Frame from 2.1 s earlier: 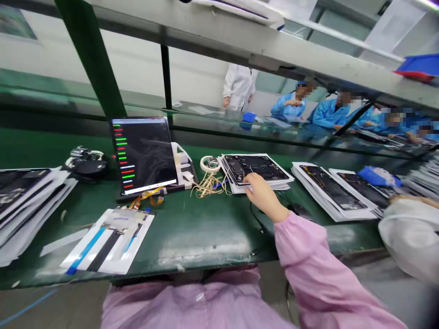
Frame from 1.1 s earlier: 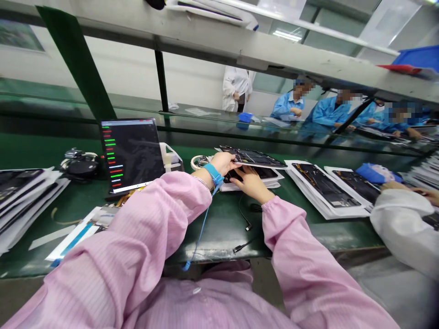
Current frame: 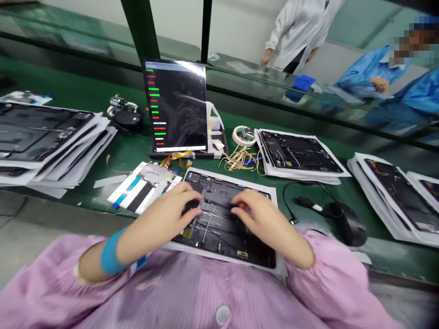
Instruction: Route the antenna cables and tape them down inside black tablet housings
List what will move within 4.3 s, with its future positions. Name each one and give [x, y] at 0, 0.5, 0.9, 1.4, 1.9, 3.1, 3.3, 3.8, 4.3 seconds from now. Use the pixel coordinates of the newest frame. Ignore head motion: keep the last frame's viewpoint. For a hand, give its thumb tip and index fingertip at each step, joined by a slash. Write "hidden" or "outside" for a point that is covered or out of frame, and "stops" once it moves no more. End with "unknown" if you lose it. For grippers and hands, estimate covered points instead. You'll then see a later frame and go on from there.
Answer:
wide black flat ribbon cable: [219, 203] [225, 205] [249, 199] [266, 221] [266, 217] [281, 250] [271, 235] [242, 216] [236, 218]
left hand: [198, 207]/[202, 199] [225, 202]/[221, 202] [256, 192]/[261, 182] [275, 213]/[271, 216] [275, 219]/[274, 220] [242, 147]/[238, 150] [252, 161]/[243, 159] [229, 204]/[228, 208] [233, 203]/[218, 208]
right hand: [239, 206]/[237, 202] [224, 208]/[226, 212] [250, 206]/[245, 211] [286, 227]/[279, 225] [278, 225]/[267, 218] [307, 263]/[299, 270] [289, 247]/[278, 246] [274, 230]/[270, 220] [261, 240]/[256, 222]

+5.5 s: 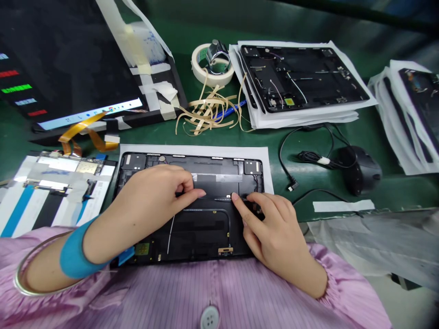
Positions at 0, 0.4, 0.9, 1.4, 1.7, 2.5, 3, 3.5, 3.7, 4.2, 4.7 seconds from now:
wide black flat ribbon cable: [217, 198] [216, 197] [210, 195] [201, 191] [195, 190] [194, 189] [189, 189] [205, 190] stops
thin black L-shaped flex cable: [207, 211] [207, 211] [207, 211] [207, 211] [207, 211] [207, 211] [197, 212] [186, 213] [195, 219] [249, 214] [261, 238]
left hand: [202, 191]/[180, 198] [202, 191]/[180, 197] [193, 188]/[168, 200] [173, 188]/[147, 197] [169, 187]/[148, 196] [167, 187]/[146, 195] [146, 189]/[146, 193] [157, 215]/[170, 206] [169, 219]/[169, 220] [252, 251]/[254, 244] [252, 243]/[261, 244]
right hand: [247, 221]/[234, 197] [246, 221]/[231, 199] [235, 222]/[220, 199] [224, 219]/[207, 197] [213, 214]/[194, 194] [209, 214]/[190, 193] [190, 217]/[180, 202] [201, 219]/[203, 222] [214, 227]/[217, 230] [236, 233]/[238, 237] [268, 258]/[270, 260]

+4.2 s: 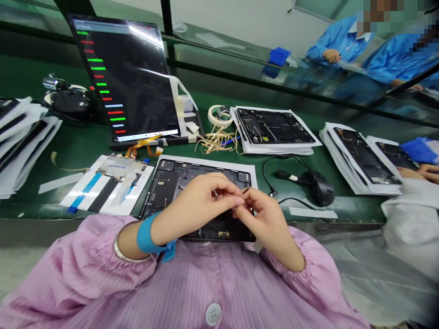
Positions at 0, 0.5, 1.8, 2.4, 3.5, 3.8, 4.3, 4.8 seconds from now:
thin black L-shaped flex cable: [241, 196] [249, 214] [236, 220] [284, 244] [221, 205] [217, 204] [216, 209] [207, 208]
left hand: [242, 201]/[243, 202] [243, 207]/[248, 208] [233, 218]/[238, 226] [189, 171]/[190, 176] [214, 205]/[219, 203] [211, 208]/[213, 200] [205, 206]/[213, 196] [223, 239]/[226, 230]
right hand: [233, 203]/[235, 208] [251, 214]/[253, 219] [241, 222]/[239, 225] [295, 241]/[305, 253] [237, 212]/[233, 207] [232, 214]/[233, 218] [232, 216]/[234, 219] [233, 217]/[236, 220]

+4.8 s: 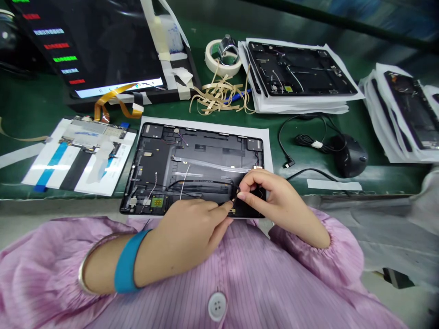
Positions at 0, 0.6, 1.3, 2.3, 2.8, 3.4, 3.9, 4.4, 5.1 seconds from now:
thin black L-shaped flex cable: [209, 182] [210, 181] [209, 179] [210, 184] [223, 179] [224, 177] [223, 177] [219, 178] [216, 176]
left hand: [229, 218]/[233, 207] [229, 223]/[233, 208] [228, 223]/[233, 208] [228, 223]/[234, 206] [217, 187]/[218, 176] [218, 172]/[219, 166] [217, 172]/[217, 167] [212, 173]/[207, 168] [209, 172]/[206, 170]
right hand: [241, 193]/[246, 197] [237, 193]/[241, 196] [238, 194]/[241, 196] [237, 192]/[240, 196] [240, 191]/[240, 193] [245, 213]/[233, 201] [242, 202]/[232, 188] [241, 193]/[228, 178] [239, 192]/[225, 178]

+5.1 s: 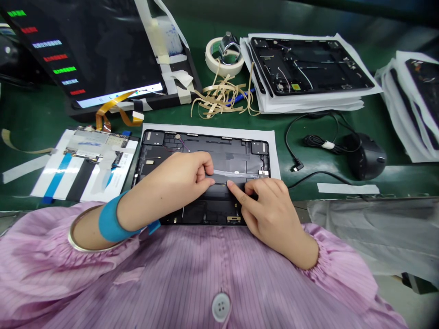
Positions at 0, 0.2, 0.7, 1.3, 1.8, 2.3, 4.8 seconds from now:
black tablet housing with white paper sheet: [309, 66] [309, 66] [309, 66] [309, 66] [309, 66] [309, 66] [331, 60]
thin black L-shaped flex cable: [219, 184] [218, 183] [205, 183] [194, 181] [186, 181] [176, 183] hidden
left hand: [211, 179]/[209, 177] [212, 179]/[209, 177] [189, 180]/[189, 176] [180, 177]/[180, 173] [178, 178]/[181, 172] [162, 171]/[168, 164] [271, 125]/[272, 108]
right hand: [244, 200]/[228, 184] [242, 199]/[224, 185] [236, 198]/[219, 183] [223, 196]/[208, 181] [210, 195]/[194, 180] [214, 194]/[193, 174] [282, 98]/[285, 93]

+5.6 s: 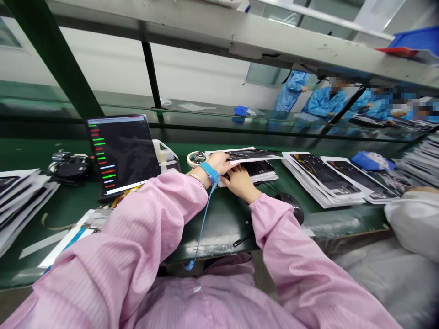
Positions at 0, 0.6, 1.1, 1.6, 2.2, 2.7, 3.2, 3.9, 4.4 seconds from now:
black tablet housing with white paper sheet: [244, 154] [258, 150] [202, 230] [177, 237] stops
wide black flat ribbon cable: hidden hidden [215, 215] [215, 215] [203, 210] [229, 222] [224, 224] [244, 233] [211, 223]

